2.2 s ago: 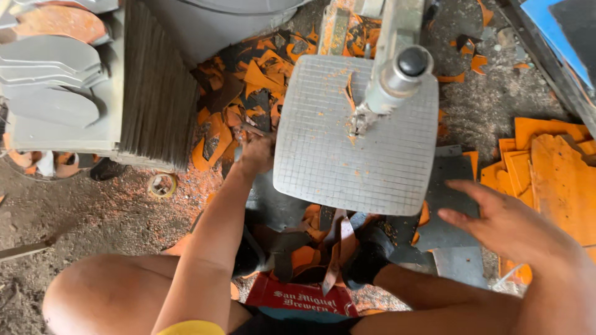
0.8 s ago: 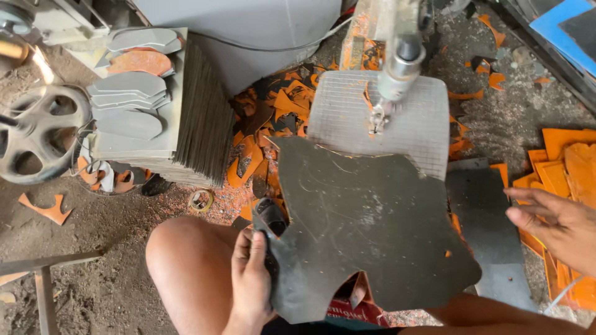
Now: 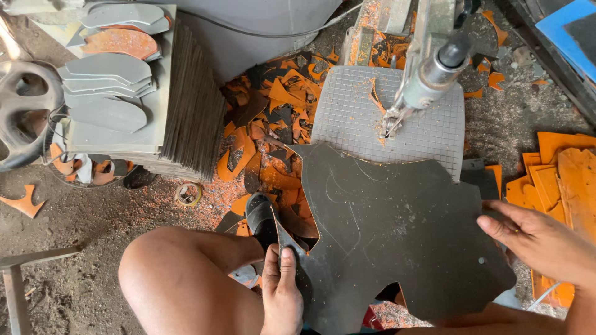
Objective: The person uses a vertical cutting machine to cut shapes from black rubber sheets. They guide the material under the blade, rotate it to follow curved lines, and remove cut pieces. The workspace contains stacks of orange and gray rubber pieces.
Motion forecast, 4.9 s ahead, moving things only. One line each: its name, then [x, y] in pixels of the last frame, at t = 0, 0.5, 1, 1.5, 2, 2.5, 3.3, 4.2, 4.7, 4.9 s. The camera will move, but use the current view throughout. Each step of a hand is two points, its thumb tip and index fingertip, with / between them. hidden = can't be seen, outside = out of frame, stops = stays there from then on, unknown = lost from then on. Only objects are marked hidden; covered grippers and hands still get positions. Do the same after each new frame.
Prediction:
black rubber sheet with orange underside: [396, 234] [407, 232] [422, 235] [474, 222] [503, 151] [512, 118] [511, 113] [511, 117] [508, 138] [502, 152]
left hand: [285, 251]/[294, 256] [295, 254]/[305, 252] [312, 259]/[311, 245] [352, 204]/[346, 194] [358, 183]/[371, 165] [376, 184]/[391, 160] [369, 180]/[388, 155] [378, 163]/[371, 159] [369, 154]/[367, 148] [363, 148]/[363, 141]
right hand: [480, 221]/[480, 213] [488, 219]/[488, 212] [506, 219]/[502, 215] [523, 166]/[547, 168] [416, 219]/[420, 169] [443, 192]/[436, 147] [450, 189]/[453, 149] [447, 187]/[454, 149] [423, 188]/[433, 147] [416, 191]/[429, 152]

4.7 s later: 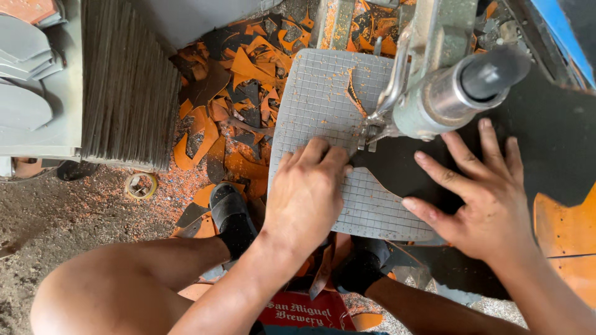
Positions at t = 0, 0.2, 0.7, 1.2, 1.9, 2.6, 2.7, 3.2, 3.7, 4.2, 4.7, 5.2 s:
black rubber sheet with orange underside: [512, 163] [503, 179] [485, 207] [460, 219] [451, 224] [438, 224] [439, 223] [432, 224] [426, 220] [420, 215] [418, 209] [421, 202]
left hand: [343, 170]/[342, 162] [337, 161]/[338, 153] [341, 148]/[336, 133] [341, 143]/[335, 126] [344, 134]/[335, 117] [347, 119]/[341, 96] [346, 116]/[341, 95] [351, 106]/[346, 75] [404, 297]/[394, 261] [384, 293]/[383, 244] [375, 288]/[377, 236] [378, 275]/[381, 228]
right hand: [405, 208]/[419, 159] [396, 212]/[415, 166] [383, 209]/[415, 157] [470, 322]/[439, 241] [462, 316]/[445, 244] [445, 309]/[437, 242] [442, 311]/[437, 243] [417, 310]/[427, 245] [408, 299]/[417, 240] [384, 297]/[407, 232] [374, 285]/[400, 222] [378, 276]/[405, 210]

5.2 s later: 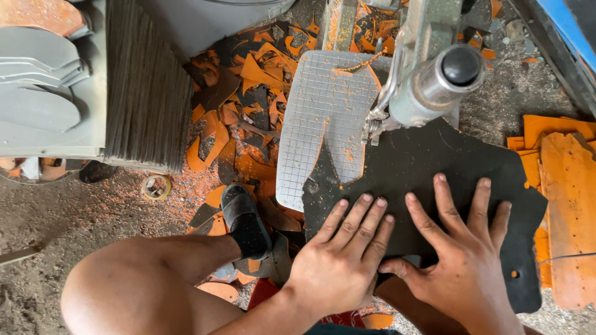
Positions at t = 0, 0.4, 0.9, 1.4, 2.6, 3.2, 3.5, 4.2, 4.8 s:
black rubber sheet with orange underside: [424, 193] [429, 182] [428, 180] [423, 185] [409, 184] [405, 174] [407, 169] [404, 162] [404, 170]
left hand: [382, 264]/[385, 218] [386, 257]/[391, 210] [398, 256]/[393, 203] [381, 247]/[377, 199] [355, 218]/[351, 161] [360, 204]/[351, 139] [360, 200]/[352, 132] [359, 190]/[350, 115] [346, 182]/[349, 93]
right hand: [383, 266]/[408, 201] [393, 258]/[413, 191] [400, 265]/[420, 192] [432, 311]/[433, 259] [398, 298]/[409, 255] [403, 285]/[414, 241] [403, 280]/[415, 236] [399, 273]/[413, 225] [457, 215]/[485, 167]

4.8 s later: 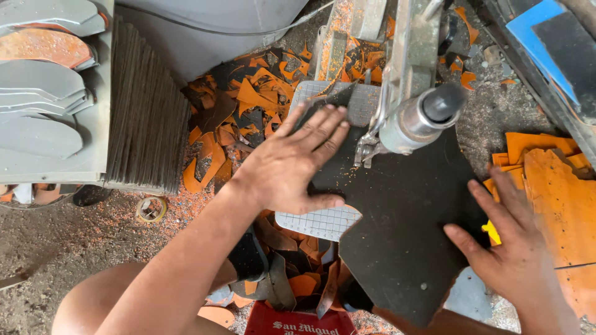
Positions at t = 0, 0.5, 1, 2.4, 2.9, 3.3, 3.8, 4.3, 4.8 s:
black rubber sheet with orange underside: [396, 191] [364, 198] [344, 196] [336, 175] [340, 161] [338, 152] [335, 150] [336, 139] [338, 130]
left hand: [342, 203]/[342, 120] [404, 289]/[365, 234] [345, 294]/[314, 201] [354, 262]/[320, 178] [317, 243]/[319, 159] [300, 221]/[313, 146] [323, 229]/[341, 184] [317, 213]/[339, 175] [326, 216]/[344, 168]
right hand: [447, 232]/[471, 187] [417, 310]/[410, 281] [425, 259]/[423, 213] [396, 251]/[405, 207] [367, 247]/[390, 207] [349, 256]/[379, 211] [404, 222]/[403, 174] [391, 214]/[400, 165] [395, 206]/[408, 159]

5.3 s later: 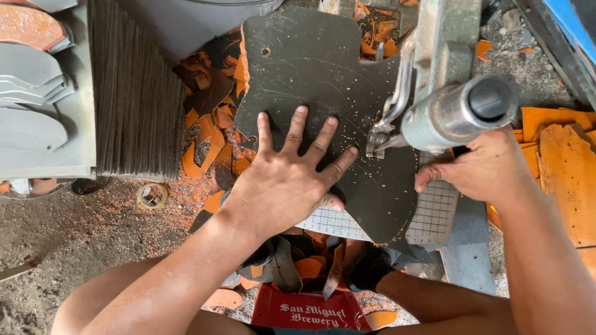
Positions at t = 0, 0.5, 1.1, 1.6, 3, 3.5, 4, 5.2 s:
black rubber sheet with orange underside: [345, 107] [343, 100] [344, 82] [373, 67] [356, 60] [337, 51] [330, 57] [281, 113]
left hand: [341, 202]/[356, 150] [347, 201]/[353, 144] [341, 184]/[361, 129] [331, 168]/[373, 120] [336, 155]/[362, 100] [339, 158]/[350, 97] [338, 161]/[349, 98] [327, 202]/[322, 145]
right hand: [414, 180]/[424, 140] [427, 149]/[423, 139] [422, 140]/[422, 130] [406, 170]/[429, 140] [403, 122]/[438, 59] [395, 105]/[417, 58] [389, 205]/[397, 172] [396, 190]/[405, 153]

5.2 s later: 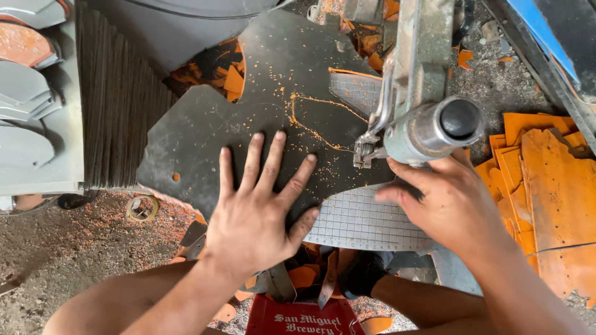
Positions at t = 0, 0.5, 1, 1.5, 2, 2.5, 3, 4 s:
black rubber sheet with orange underside: [270, 126] [266, 140] [262, 134] [262, 122] [266, 98] [283, 71] [245, 119] [223, 171]
curved orange and black rubber cutout: hidden hidden hidden hidden [329, 82] [378, 65] [451, 241] hidden
left hand: [317, 212]/[311, 156] [326, 209]/[312, 158] [329, 202]/[312, 154] [329, 191]/[315, 142] [331, 164]/[321, 117] [344, 147]/[342, 98] [326, 168]/[311, 120] [304, 230]/[285, 167]
right hand: [384, 199]/[391, 162] [390, 175]/[386, 167] [398, 158]/[390, 152] [387, 155]/[394, 141] [404, 130]/[405, 126] [443, 79]/[446, 86] [481, 230]/[468, 226] [302, 250]/[298, 181]

